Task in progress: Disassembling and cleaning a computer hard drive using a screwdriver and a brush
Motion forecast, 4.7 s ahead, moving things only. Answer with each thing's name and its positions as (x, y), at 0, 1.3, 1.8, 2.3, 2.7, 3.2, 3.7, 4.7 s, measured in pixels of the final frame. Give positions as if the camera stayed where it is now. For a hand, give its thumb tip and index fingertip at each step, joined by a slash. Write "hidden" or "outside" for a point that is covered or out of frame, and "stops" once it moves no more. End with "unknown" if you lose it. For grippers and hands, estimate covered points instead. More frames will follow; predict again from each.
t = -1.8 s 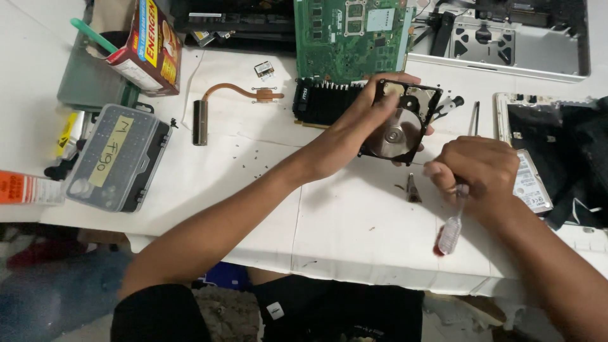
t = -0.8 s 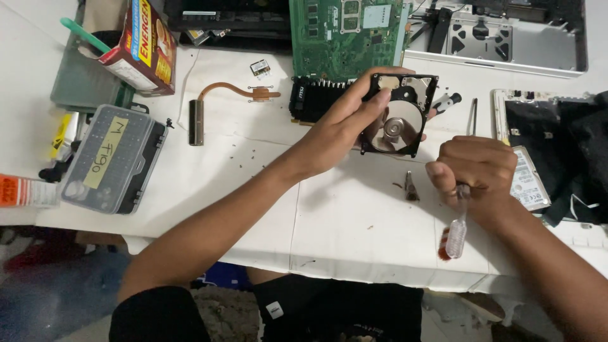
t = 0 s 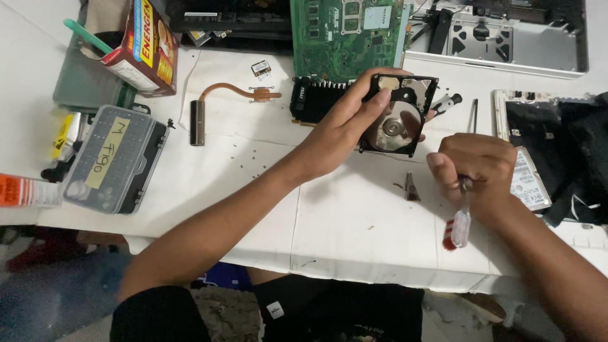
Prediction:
open hard drive with exposed platter: (397, 115) (398, 113) (395, 117) (380, 93) (379, 99) (373, 94) (370, 90) (374, 94)
clear toothbrush with red bristles: (464, 206) (447, 198) (456, 213) (445, 85) (398, 126) (402, 123) (412, 107) (418, 101)
left hand: (386, 92)/(411, 75) (389, 92)/(412, 73) (382, 98)/(379, 68) (349, 54)/(392, 41) (327, 58)/(393, 54) (325, 57)/(388, 50) (323, 51)/(381, 45) (328, 57)/(389, 50)
right hand: (437, 149)/(461, 187) (421, 150)/(413, 125) (430, 154)/(462, 187) (456, 120)/(457, 100) (421, 128)/(406, 119) (422, 129)/(414, 118) (433, 114)/(430, 107) (442, 106)/(438, 100)

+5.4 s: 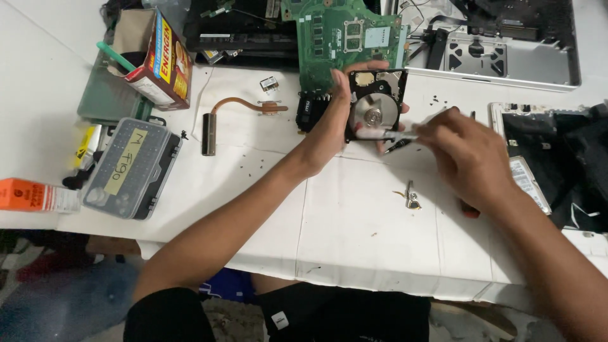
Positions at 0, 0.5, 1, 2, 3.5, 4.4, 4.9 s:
open hard drive with exposed platter: (376, 105) (378, 107) (396, 122) (392, 122) (396, 126) (389, 117) (391, 120)
clear toothbrush with red bristles: (401, 135) (398, 141) (448, 216) (448, 215) (435, 196) (457, 204) (455, 202)
left hand: (335, 73)/(384, 67) (346, 75)/(390, 65) (386, 110)/(374, 79) (374, 92)/(406, 84) (376, 104)/(411, 92) (365, 86)/(404, 80) (367, 91)/(406, 84)
right hand: (424, 135)/(421, 133) (428, 138)/(409, 129) (403, 168)/(437, 181) (418, 163)/(426, 173) (410, 165)/(400, 133) (427, 158)/(441, 186) (428, 159)/(413, 170)

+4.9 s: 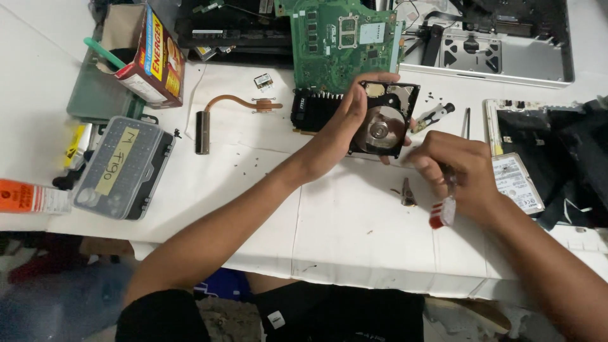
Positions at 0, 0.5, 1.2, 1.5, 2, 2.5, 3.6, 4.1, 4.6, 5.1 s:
left hand: (358, 89)/(398, 83) (363, 99)/(399, 91) (353, 86)/(395, 72) (361, 93)/(402, 80) (347, 83)/(386, 74) (363, 93)/(393, 84) (360, 93)/(394, 81) (354, 86)/(396, 76) (380, 96)/(408, 78) (400, 122)/(413, 74)
right hand: (420, 157)/(406, 168) (416, 157)/(407, 126) (420, 155)/(420, 178) (419, 153)/(426, 182) (423, 153)/(443, 192) (422, 151)/(409, 160) (413, 147)/(407, 157) (412, 149)/(408, 160) (412, 153)/(407, 161) (414, 147)/(412, 160)

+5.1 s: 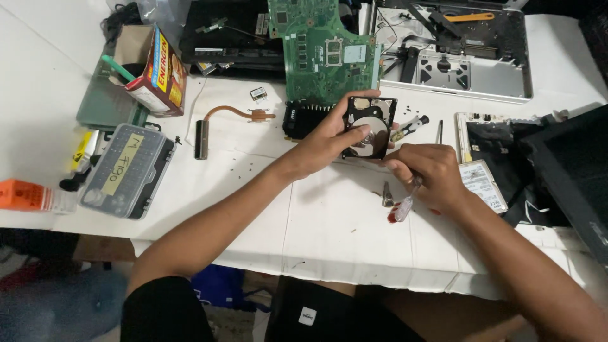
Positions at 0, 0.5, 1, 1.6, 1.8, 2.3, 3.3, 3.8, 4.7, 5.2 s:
open hard drive with exposed platter: (368, 128) (365, 132) (360, 136) (348, 148) (335, 140) (328, 145) (334, 154) (334, 154) stops
clear toothbrush with red bristles: (409, 199) (427, 155) (425, 117) (396, 128) (377, 147) (377, 141) (366, 151) (355, 158) (379, 140) (367, 151)
left hand: (373, 134)/(384, 95) (363, 116)/(378, 95) (348, 102)/(389, 127) (339, 104)/(378, 150) (321, 98)/(369, 123) (316, 106)/(366, 123) (304, 112)/(368, 157) (307, 115)/(354, 185) (309, 120)/(363, 169) (305, 116)/(366, 160)
right hand: (386, 156)/(386, 167) (423, 134)/(444, 129) (424, 128)/(438, 127) (411, 131)/(408, 124) (393, 151)/(389, 141) (399, 140)/(393, 141) (385, 152)/(383, 150) (383, 156)/(374, 161) (394, 144)/(385, 143) (384, 150)/(378, 151)

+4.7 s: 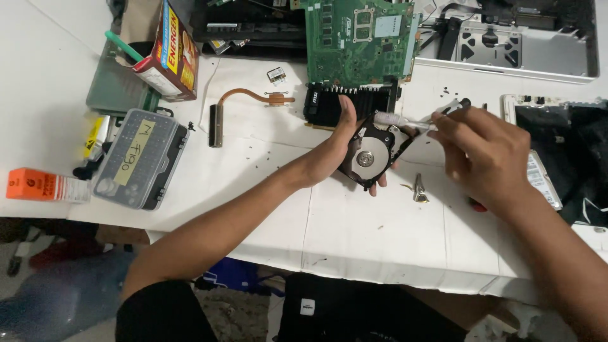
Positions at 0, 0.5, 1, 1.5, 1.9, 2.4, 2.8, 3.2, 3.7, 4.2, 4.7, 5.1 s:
open hard drive with exposed platter: (372, 151) (369, 148) (364, 135) (379, 134) (383, 126) (386, 129) (387, 129) (385, 128) (386, 127) (386, 128) (385, 127) (354, 98)
clear toothbrush with red bristles: (418, 124) (403, 137) (389, 140) (405, 161) (405, 178) (401, 161) (401, 160) (401, 168) (402, 169) (401, 161) (399, 168) (419, 145)
left hand: (344, 102)/(401, 159) (340, 97)/(405, 149) (316, 88)/(401, 107) (371, 110)/(374, 97) (375, 119)/(383, 91) (379, 122)/(390, 94) (376, 119)/(387, 94) (374, 120)/(381, 95) (376, 118)/(382, 87) (373, 119)/(383, 95) (362, 122)/(365, 101) (369, 116)/(357, 66)
right hand: (437, 129)/(425, 129) (425, 136)/(417, 138) (425, 141)/(417, 139) (392, 171)/(394, 135) (407, 163)/(401, 152) (410, 158)/(393, 135) (410, 159)/(395, 142) (413, 161)/(408, 157) (409, 158)/(417, 159) (410, 161)/(401, 144) (414, 161)/(411, 159) (420, 158)/(426, 138)

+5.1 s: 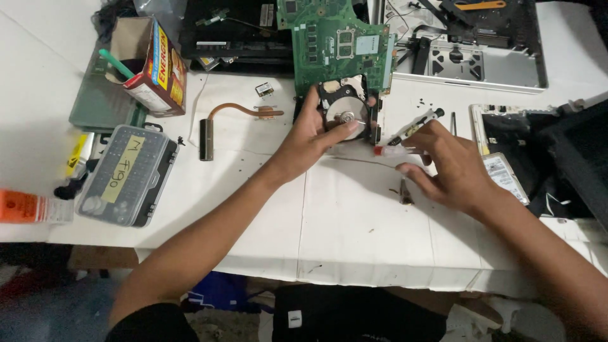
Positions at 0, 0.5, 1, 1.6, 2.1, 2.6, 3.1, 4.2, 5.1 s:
open hard drive with exposed platter: (343, 109) (340, 111) (338, 110) (347, 120) (354, 135) (364, 135) (372, 143) stops
clear toothbrush with red bristles: (405, 151) (364, 188) (371, 179) stops
metal hard drive actuator arm: (405, 193) (405, 193) (405, 193) (404, 155) (403, 114) (409, 117) (407, 120) (387, 138) (381, 142)
left hand: (358, 125)/(344, 80) (337, 108)/(315, 79) (335, 105)/(311, 77) (348, 124)/(333, 83) (352, 126)/(330, 98) (365, 137)/(368, 116) (373, 146)/(377, 123) (371, 137)/(380, 114) (369, 140)/(377, 116)
right hand: (405, 164)/(410, 144) (393, 183)/(370, 179) (395, 204)/(408, 188) (415, 204)/(414, 187) (408, 123)/(404, 107) (413, 126)/(417, 97) (408, 129)/(416, 104) (382, 151)/(383, 129) (387, 152)/(383, 141)

